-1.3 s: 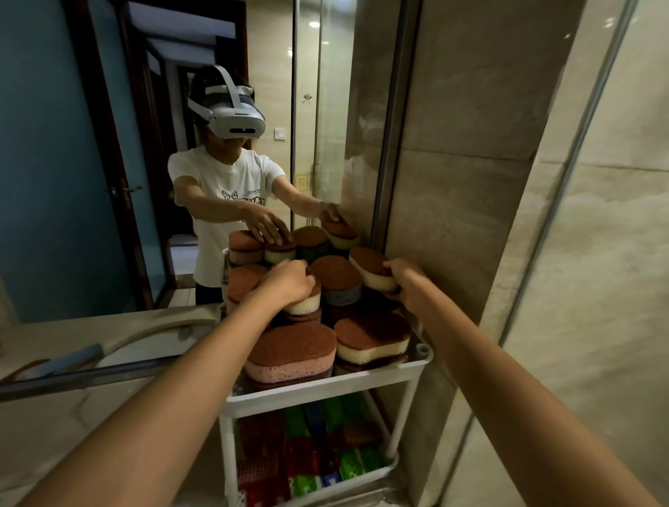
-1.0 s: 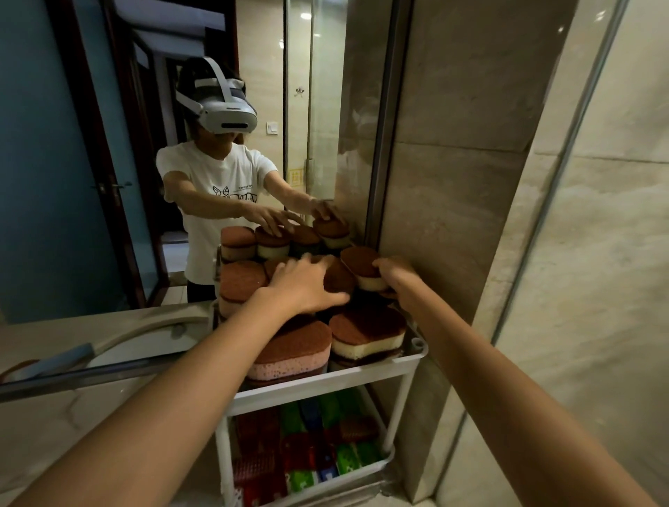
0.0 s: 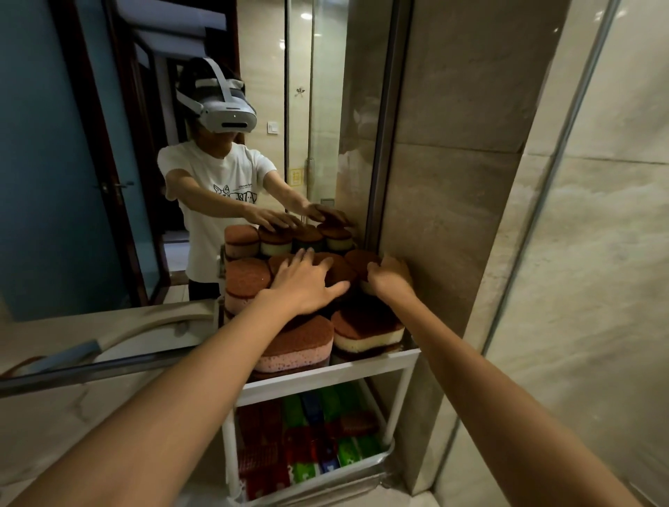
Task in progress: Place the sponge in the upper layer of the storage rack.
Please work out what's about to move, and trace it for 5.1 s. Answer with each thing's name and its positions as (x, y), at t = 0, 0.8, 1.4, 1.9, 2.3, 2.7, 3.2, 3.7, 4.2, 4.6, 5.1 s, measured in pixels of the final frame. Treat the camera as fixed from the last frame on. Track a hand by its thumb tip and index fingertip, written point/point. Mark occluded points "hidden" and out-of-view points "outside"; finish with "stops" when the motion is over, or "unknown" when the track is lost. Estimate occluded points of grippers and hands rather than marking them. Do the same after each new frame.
pink sponge with brown top: hidden outside outside outside outside outside (96, 358) (302, 307) (298, 311) (298, 314) (300, 320)
dark grey sponge with brown top: hidden outside outside outside outside outside (214, 331) (382, 294) (365, 299) (361, 306) (360, 309)
left hand: (346, 280)/(331, 254) outside unknown
right hand: (372, 261)/(380, 256) outside outside outside outside outside (191, 374)/(219, 303) (399, 317)/(378, 261) (387, 308)/(358, 271) (377, 312)/(347, 281) (380, 313)/(346, 281)

